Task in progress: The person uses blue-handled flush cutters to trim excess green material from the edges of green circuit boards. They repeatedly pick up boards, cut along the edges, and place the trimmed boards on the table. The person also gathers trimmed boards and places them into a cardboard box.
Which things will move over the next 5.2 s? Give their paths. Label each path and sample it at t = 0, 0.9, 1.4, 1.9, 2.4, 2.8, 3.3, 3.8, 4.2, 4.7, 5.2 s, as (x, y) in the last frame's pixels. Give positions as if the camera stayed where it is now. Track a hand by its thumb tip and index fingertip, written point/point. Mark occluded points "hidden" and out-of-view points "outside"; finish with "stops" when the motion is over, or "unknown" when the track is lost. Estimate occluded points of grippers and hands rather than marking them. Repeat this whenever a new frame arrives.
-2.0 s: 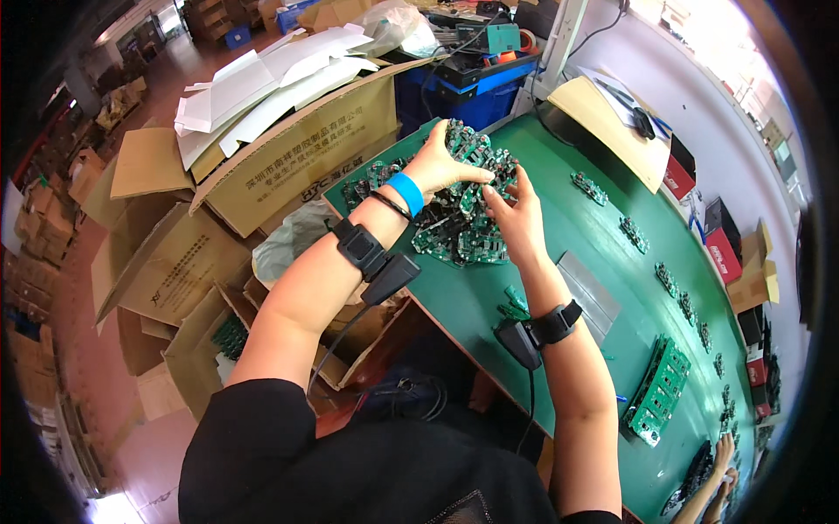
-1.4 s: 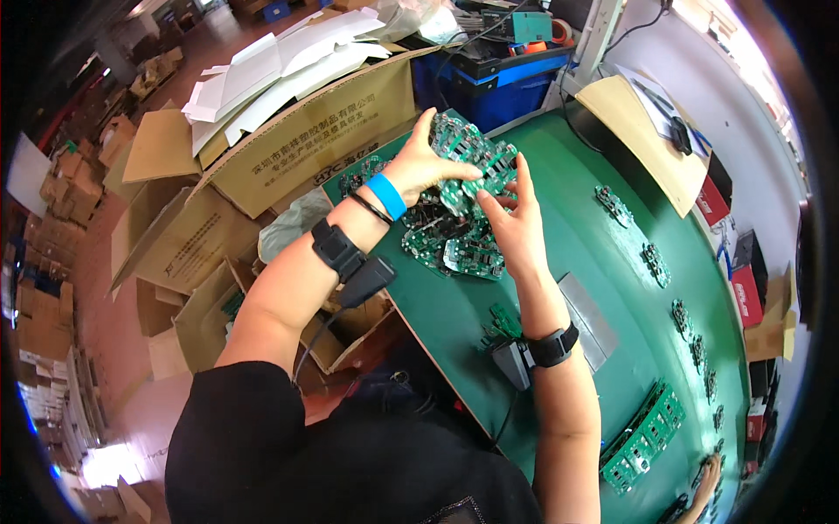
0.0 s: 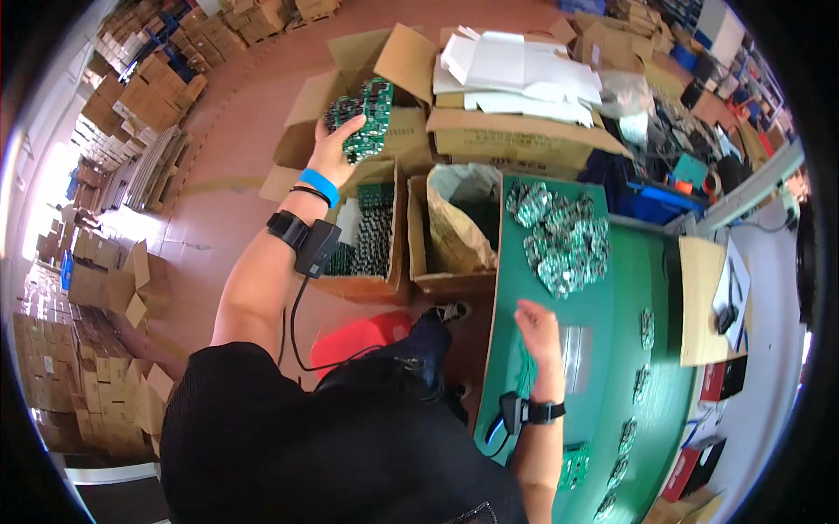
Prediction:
small bunch of green circuit boards: (528, 203) (528, 203) (528, 203) (528, 203) (526, 206) (529, 204) (524, 196) (353, 46) (349, 114) hidden hidden
left hand: (363, 116)/(351, 103) (370, 110)/(337, 103) (359, 131)/(347, 113) (343, 102)/(333, 96) (533, 222)/(499, 202) (533, 224)/(506, 200) (518, 214)/(521, 203) (352, 57)/(352, 48) (354, 127)/(347, 125) (351, 110)/(344, 110) (502, 213)/(504, 211)
right hand: (517, 314)/(520, 303) (497, 340)/(506, 335) (492, 338)/(498, 334) (474, 328)/(487, 324) (498, 333)/(507, 324) (502, 341)/(510, 332) (496, 343)/(504, 334) (498, 319)/(501, 320) (496, 323)/(498, 326) (488, 317)/(491, 317) (531, 304)/(535, 308)

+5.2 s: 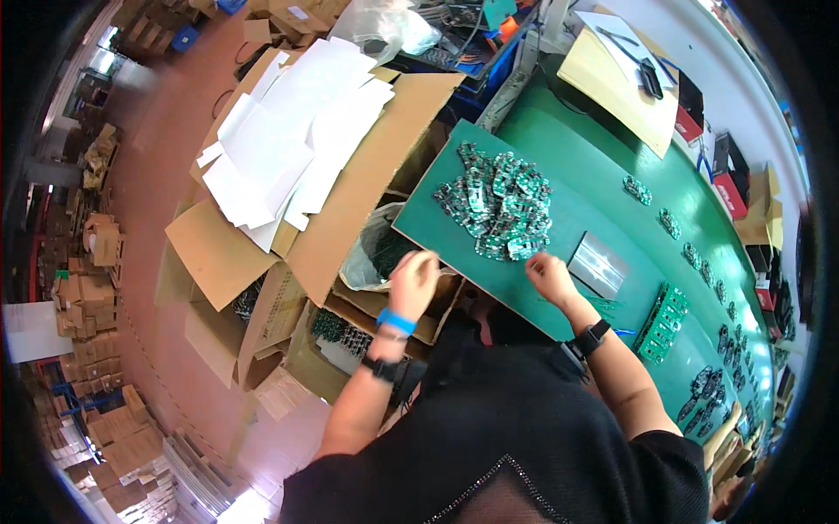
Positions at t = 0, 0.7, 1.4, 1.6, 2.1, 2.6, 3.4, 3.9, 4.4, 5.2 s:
bunch of green circuit boards: hidden (497, 181) (507, 176) (512, 176) (506, 163) (483, 144) (466, 152) (493, 150) (509, 162) (474, 146)
narrow stack of green circuit boards: hidden hidden hidden (529, 214) (545, 222) (560, 225) (558, 225) (526, 168) (520, 171) hidden
left hand: (436, 261)/(434, 256) (490, 189)/(480, 184) (519, 189)/(483, 147) (522, 196)/(488, 159) (515, 178)/(497, 154) (498, 159)/(481, 140) (476, 156)/(457, 142) (514, 163)/(498, 146) (525, 179)/(512, 151) (481, 147)/(468, 135)
right hand: (527, 270)/(531, 267) (523, 260)/(540, 243) (521, 217)/(551, 200) (523, 215)/(538, 205) (539, 220)/(546, 208) (556, 219)/(566, 205) (560, 218)/(568, 202) (530, 170)/(530, 156) (534, 166)/(527, 157) (520, 211)/(528, 188)

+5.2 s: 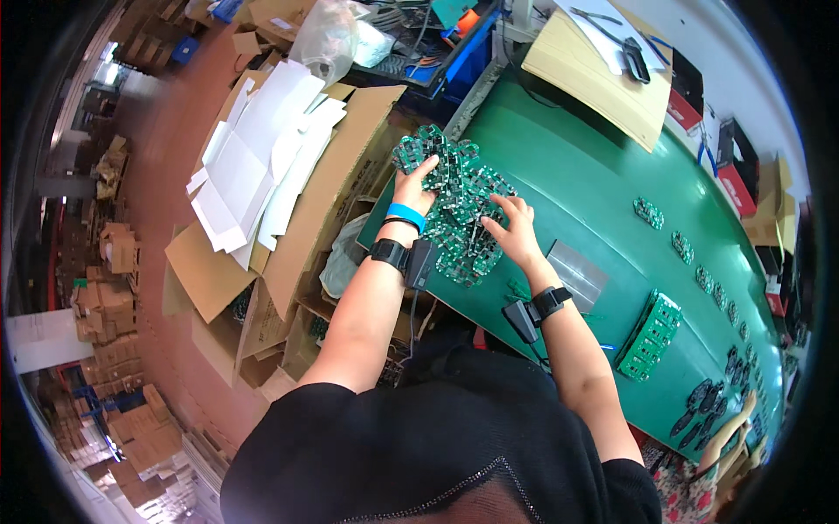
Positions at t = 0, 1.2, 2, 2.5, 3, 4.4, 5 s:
bunch of green circuit boards: (430, 157) (172, 292) hidden hidden hidden hidden hidden
single green circuit board: hidden hidden hidden hidden hidden (525, 167) (563, 156)
left hand: (436, 158)/(425, 146) (157, 301)/(158, 288) (239, 273)/(236, 284) (243, 257)/(232, 259) (199, 322)/(181, 330) (514, 163)/(507, 162) (550, 148)/(537, 139)
right hand: (484, 222)/(494, 197) (522, 253)/(518, 243) (527, 316)/(527, 311) (519, 287)/(526, 282) (495, 256)/(528, 244) (581, 273)/(579, 265) (611, 217)/(622, 197)

